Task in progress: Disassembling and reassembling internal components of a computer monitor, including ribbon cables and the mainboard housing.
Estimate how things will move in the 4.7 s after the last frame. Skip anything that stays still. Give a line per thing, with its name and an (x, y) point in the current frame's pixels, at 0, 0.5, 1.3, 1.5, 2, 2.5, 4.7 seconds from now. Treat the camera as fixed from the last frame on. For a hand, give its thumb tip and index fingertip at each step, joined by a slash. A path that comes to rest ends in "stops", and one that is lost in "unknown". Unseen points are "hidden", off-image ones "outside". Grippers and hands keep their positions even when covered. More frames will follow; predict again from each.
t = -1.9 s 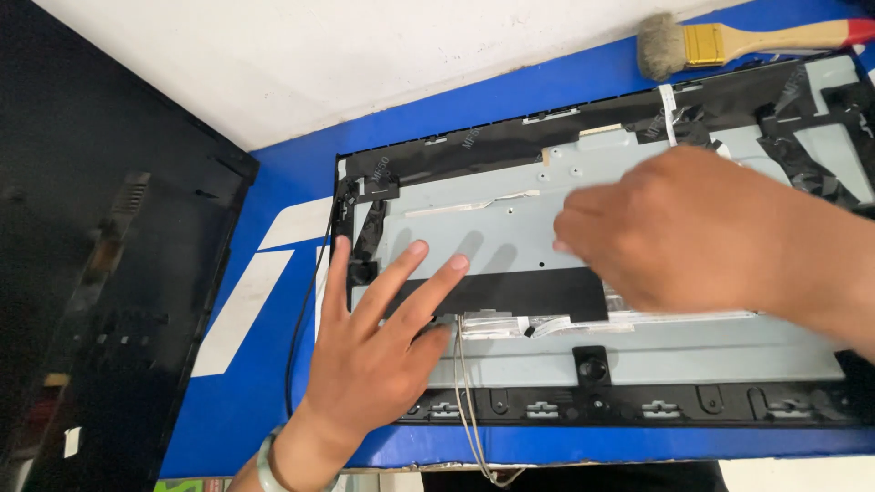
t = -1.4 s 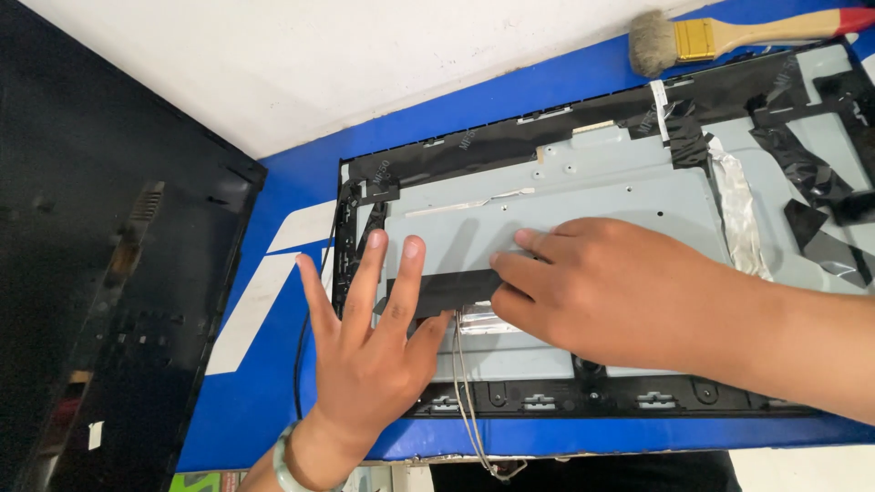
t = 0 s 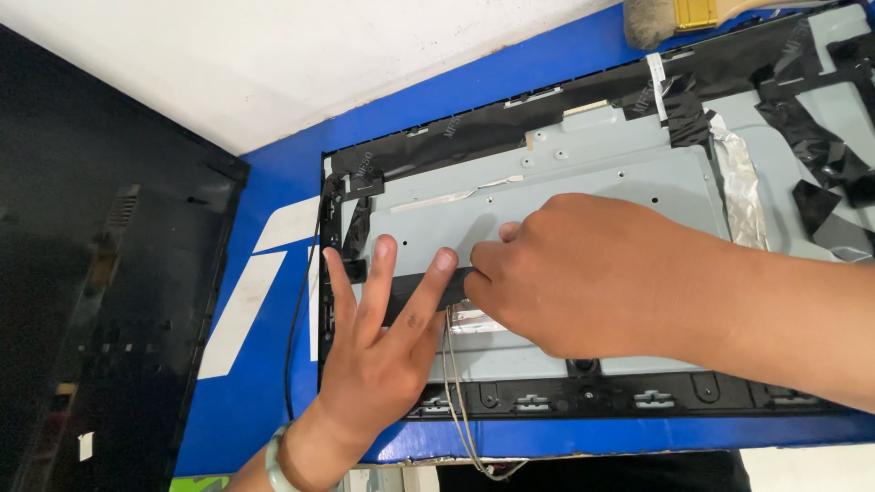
beige speaker cable with white connectors: (455, 394) (455, 394) (447, 405) (437, 396) (420, 402) (414, 408) (473, 458)
left hand: (443, 302)/(442, 290) (445, 299)/(460, 275) (461, 307)/(433, 324) (453, 320)/(432, 326) (444, 323)/(427, 329) (432, 330)/(417, 345) (471, 430)/(437, 407)
right hand: (521, 282)/(532, 289) (522, 279)/(528, 295) (525, 282)/(533, 292) (527, 281)/(533, 295) (529, 279)/(536, 293) (525, 279)/(537, 294) outside

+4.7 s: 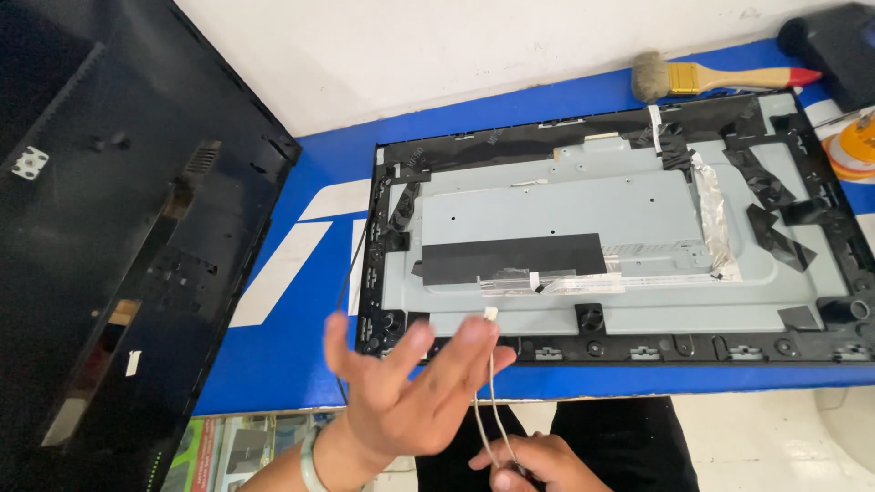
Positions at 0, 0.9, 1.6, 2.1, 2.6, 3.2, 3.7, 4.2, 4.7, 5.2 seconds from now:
beige speaker cable with white connectors: (489, 410) (541, 326) (497, 202) (492, 206) (478, 194) (490, 189) (484, 188) (483, 194) (479, 206) (426, 243)
small black oval speaker: (528, 478) hidden (664, 222) (644, 196) (584, 197) (581, 203) (579, 205) (583, 202) (578, 193) (577, 191)
small black oval speaker: hidden hidden hidden hidden hidden hidden (717, 358) (717, 358) (747, 394) (787, 272)
left hand: (513, 356)/(500, 322) (515, 268)/(527, 216) (398, 171)/(416, 165) (366, 162)/(382, 153) (339, 146)/(348, 137) (347, 148)/(357, 142) stops
right hand: (496, 474)/(477, 467) (614, 417)/(574, 399) (627, 245)/(580, 183) (607, 230)/(583, 207) (609, 201)/(590, 168) (607, 206)/(579, 187) (604, 207)/(579, 193) (599, 249)/(599, 250) (698, 353)/(713, 367) (711, 241)/(719, 270)

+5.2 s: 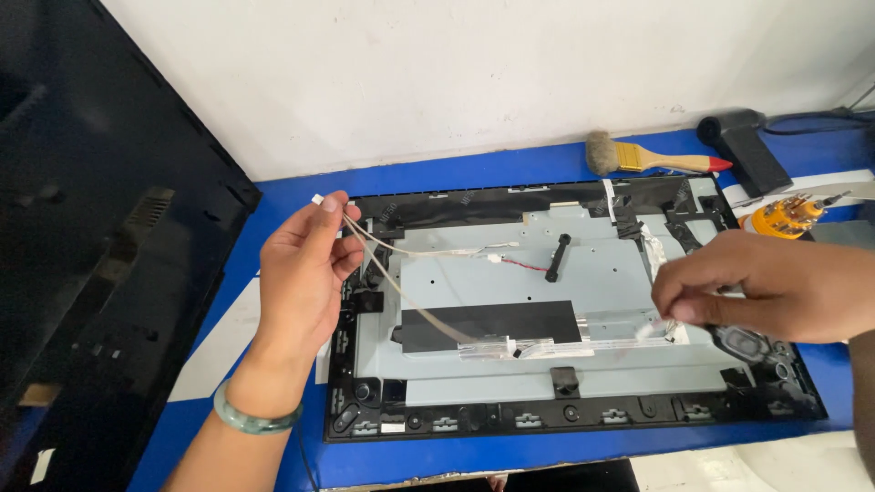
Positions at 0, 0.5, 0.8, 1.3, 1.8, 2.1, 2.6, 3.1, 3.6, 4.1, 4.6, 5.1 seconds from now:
beige speaker cable with white connectors: (417, 307) (448, 278) (448, 282) (448, 282) (458, 252) (468, 265) (435, 262) (413, 256) (411, 257) (411, 256) (417, 257) (420, 259)
small black oval speaker: (558, 257) (548, 256) (538, 257) (538, 257) (509, 249) (517, 227) stops
small black oval speaker: (742, 342) (712, 305) hidden hidden hidden hidden hidden hidden hidden hidden hidden hidden
left hand: (334, 202)/(348, 201) (312, 199)/(323, 193) (311, 203)/(318, 194) (306, 206)/(299, 195) (338, 222)/(247, 207) (433, 256)/(434, 239) (568, 310)/(569, 297) (531, 328)/(522, 315) (531, 330)/(527, 316) (532, 328)/(526, 320) (529, 326)/(521, 329) (546, 349)/(541, 331)
right hand: (678, 310)/(684, 335) (640, 244)/(638, 252) (629, 253)/(610, 246) (617, 277)/(595, 263) (614, 283)/(598, 277) (610, 282)/(599, 282) (588, 304)/(579, 300) (550, 317)/(549, 314) (548, 339)/(548, 325) (551, 337)/(549, 325) (547, 344)/(549, 327) (558, 349)/(555, 357)

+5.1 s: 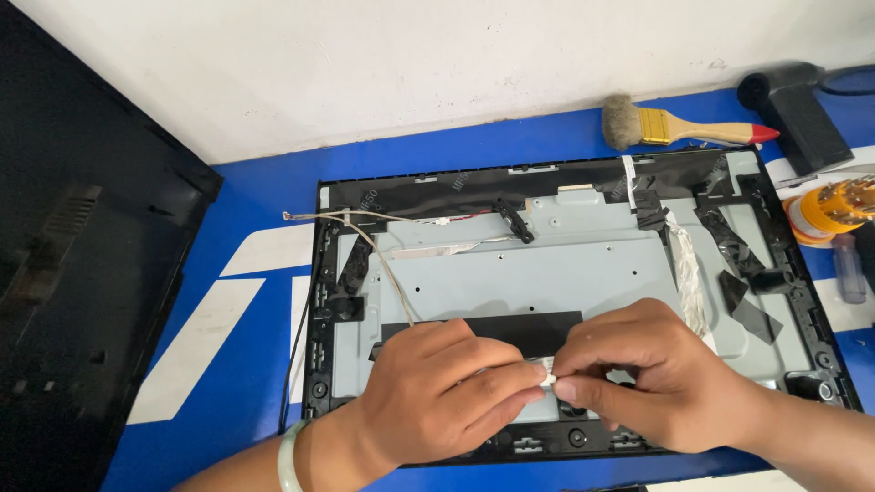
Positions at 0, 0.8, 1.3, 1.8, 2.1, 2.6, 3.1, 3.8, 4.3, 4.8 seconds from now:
beige speaker cable with white connectors: (390, 273) (390, 275) (388, 252) (387, 255) (383, 258) (395, 222) (412, 207) (414, 217) (416, 223) (403, 223)
small black oval speaker: hidden hidden (661, 353) (642, 358) (631, 360) (643, 354) (643, 345) (642, 344) (604, 312) (614, 321)
left hand: (542, 388)/(536, 368) (532, 377)/(525, 388) (495, 355)/(494, 348) (494, 352)/(501, 342) (500, 370)/(497, 351) (467, 318)/(476, 320) (448, 297)/(451, 297) (469, 316)/(476, 318) (469, 316)/(458, 293) (469, 316)/(462, 296)
right hand: (557, 388)/(553, 394) (557, 405)/(554, 389) (607, 356)/(607, 362) (569, 369)/(552, 366) (573, 366)/(559, 353) (603, 309)/(574, 307) (602, 299)/(578, 300) (603, 296)/(577, 303) (648, 290)/(624, 285) (607, 298)/(617, 282)

